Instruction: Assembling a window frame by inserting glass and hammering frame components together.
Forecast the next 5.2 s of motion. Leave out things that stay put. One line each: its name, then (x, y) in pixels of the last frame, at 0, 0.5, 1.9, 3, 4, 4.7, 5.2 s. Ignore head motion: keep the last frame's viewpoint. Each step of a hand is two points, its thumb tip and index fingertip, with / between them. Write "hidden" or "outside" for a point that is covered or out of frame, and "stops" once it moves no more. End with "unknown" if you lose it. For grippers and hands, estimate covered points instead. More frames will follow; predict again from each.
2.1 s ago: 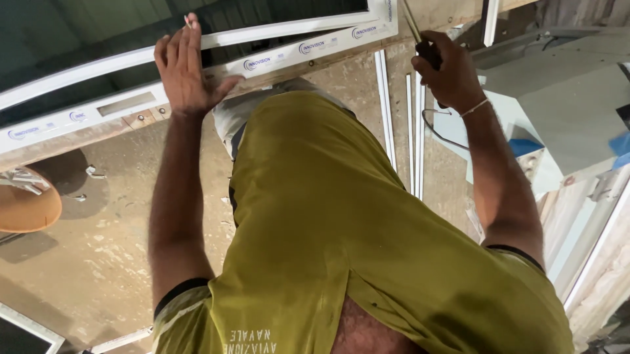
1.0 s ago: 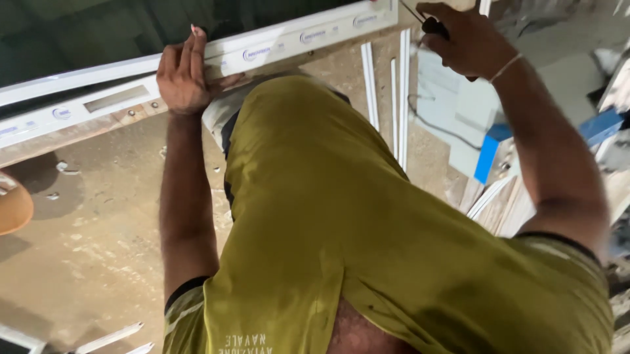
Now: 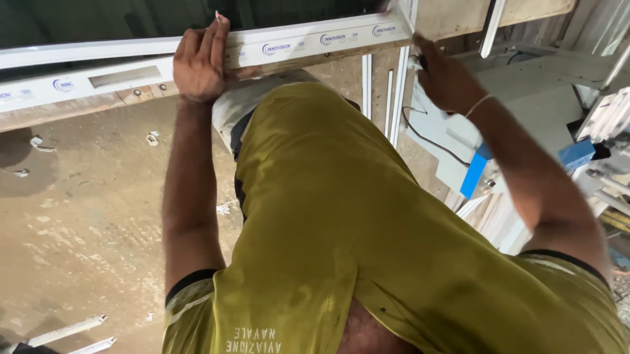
soft-faced mallet with red tips: (417, 49) (422, 31) (323, 41) (266, 60) (152, 84) (165, 92) (165, 113)
long white glazing bead strip: (133, 48) (127, 47) (115, 48) (113, 57) (40, 70) (73, 80) (50, 90)
left hand: (255, 64)/(219, 19) (252, 62)/(218, 18) (148, 94)/(107, 42) (129, 90)/(70, 44) (134, 92)/(74, 49) (112, 109)/(48, 61) outside
right hand: (419, 73)/(417, 33) (420, 53)/(422, 25) (341, 82)/(333, 40) (268, 99)/(269, 56) (194, 111)/(178, 86) (190, 133)/(179, 92) (167, 135)/(154, 94)

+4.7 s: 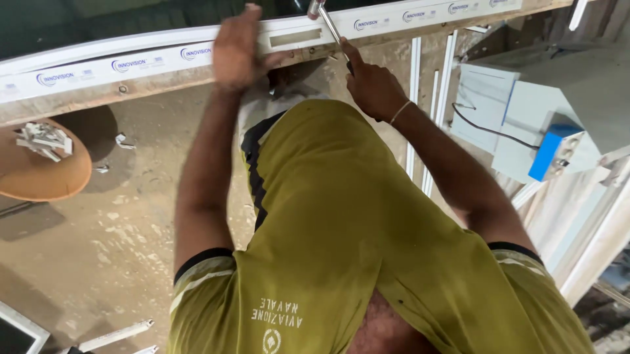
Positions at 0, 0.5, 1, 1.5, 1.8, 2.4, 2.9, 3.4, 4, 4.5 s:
soft-faced mallet with red tips: (337, 37) (348, 50) (333, 9) (253, 50) (281, 19) (210, 53) (176, 43) (153, 23) (96, 70) (0, 82)
long white glazing bead strip: (266, 26) (258, 32) (211, 25) (177, 35) (180, 36) (174, 39) (144, 45) (111, 40) stops
left hand: (288, 55)/(254, 6) (190, 31)/(161, 18) (171, 19)/(156, 7) (164, 19)/(147, 12) (163, 23)/(145, 13) (84, 32)/(65, 34) (75, 32)/(54, 33) unknown
right hand: (350, 77)/(349, 37) (341, 73)/(344, 31) (314, 23)/outside (272, 65)/(268, 23) (263, 44)/(271, 11) (231, 72)/(226, 30) (183, 59)/(178, 8) (153, 58)/(142, 11) (116, 86)/(115, 53) (18, 123)/(20, 74)

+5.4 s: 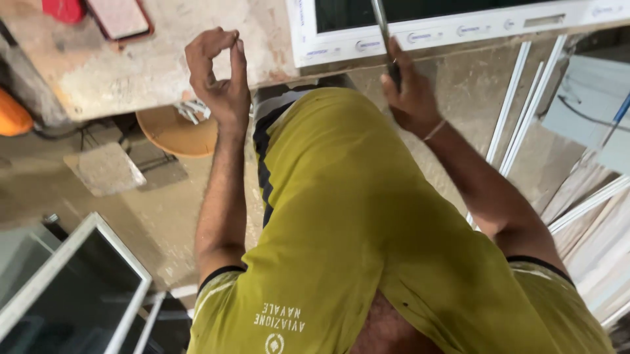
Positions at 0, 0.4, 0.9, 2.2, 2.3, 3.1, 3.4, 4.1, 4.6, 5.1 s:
soft-faced mallet with red tips: (386, 41) (362, 69) (364, 65) outside outside (388, 13) (395, 15) (371, 58) (362, 52) (380, 55)
left hand: (239, 44)/(235, 41) (424, 225)/(427, 225) outside (310, 143)/(318, 135) (302, 138)/(296, 131) outside outside (244, 33)/(241, 44) (249, 37)/(247, 42) unknown
right hand: (381, 83)/(386, 42) (374, 107)/(376, 75) (373, 105)/(374, 72) (404, 42)/(409, 9) (398, 44)/(403, 12) (387, 57)/(393, 30) (394, 56)/(399, 30) (375, 80)/(375, 47) (368, 81)/(368, 45) (366, 81)/(371, 61)

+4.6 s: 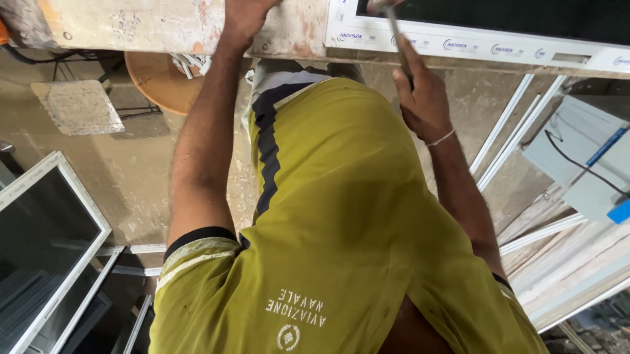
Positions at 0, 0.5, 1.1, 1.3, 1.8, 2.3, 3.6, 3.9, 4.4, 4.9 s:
soft-faced mallet with red tips: (399, 41) (417, 50) (371, 67) (460, 53) (489, 67) (542, 71) (427, 38) (404, 42) (401, 30) (381, 46)
right hand: (397, 74)/(407, 36) (394, 74)/(408, 54) (375, 96)/(382, 66) (432, 73)/(457, 43) (509, 71)/(518, 62) (518, 74)/(524, 59) (425, 79)/(434, 37) (425, 68)/(445, 31) (393, 68)/(398, 28) (387, 82)/(389, 61)

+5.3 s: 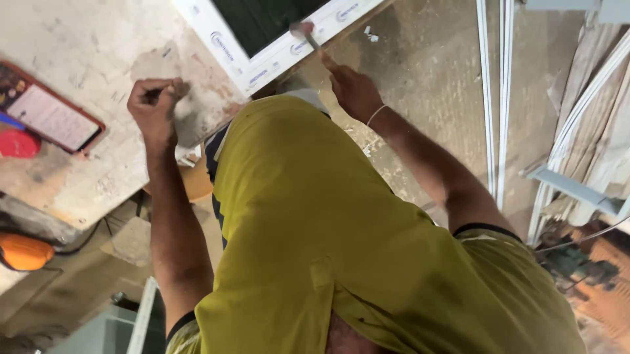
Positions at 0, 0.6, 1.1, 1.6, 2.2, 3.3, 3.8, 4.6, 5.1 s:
soft-faced mallet with red tips: (318, 49) (356, 55) (374, 50) (360, 27) outside outside outside stops
left hand: (170, 87)/(168, 85) (165, 87)/(164, 83) (212, 67)/(208, 65) (316, 47)/(305, 48) (319, 57)/(311, 57) (609, 331)/(608, 310) (542, 178)/(552, 159) (629, 269)/outside outside
right hand: (333, 79)/(328, 49) (358, 86)/(361, 52) (366, 81)/(378, 51) (365, 53)/(371, 43) (345, 18)/outside (346, 10)/outside (345, 1)/outside stops

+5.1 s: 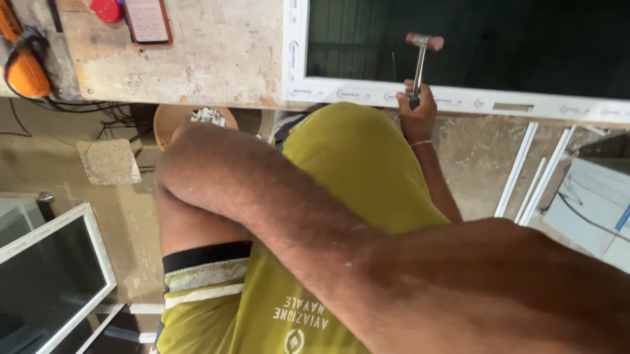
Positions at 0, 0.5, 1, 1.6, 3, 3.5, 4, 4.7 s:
soft-faced mallet with red tips: (418, 71) (416, 70) (416, 68) (419, 69) (420, 72) (417, 71) (421, 71) (430, 79)
white window frame with dark glass: (472, 44) (472, 44) (472, 44) (433, 50) (453, 55) (471, 54) (519, 56) (498, 39)
left hand: outside (355, 52)/(342, 7) (293, 79)/(261, 46) (308, 76)/(266, 43) (305, 85)/(273, 43) (307, 65)/(271, 26) (308, 60)/(281, 27) (348, 73)/(345, 39)
right hand: (399, 93)/(408, 85) (398, 91)/(405, 82) (397, 93)/(405, 87) (401, 95)/(409, 85) (402, 92)/(410, 84) (401, 92)/(410, 83) (406, 96)/(413, 84) (422, 105)/(429, 92)

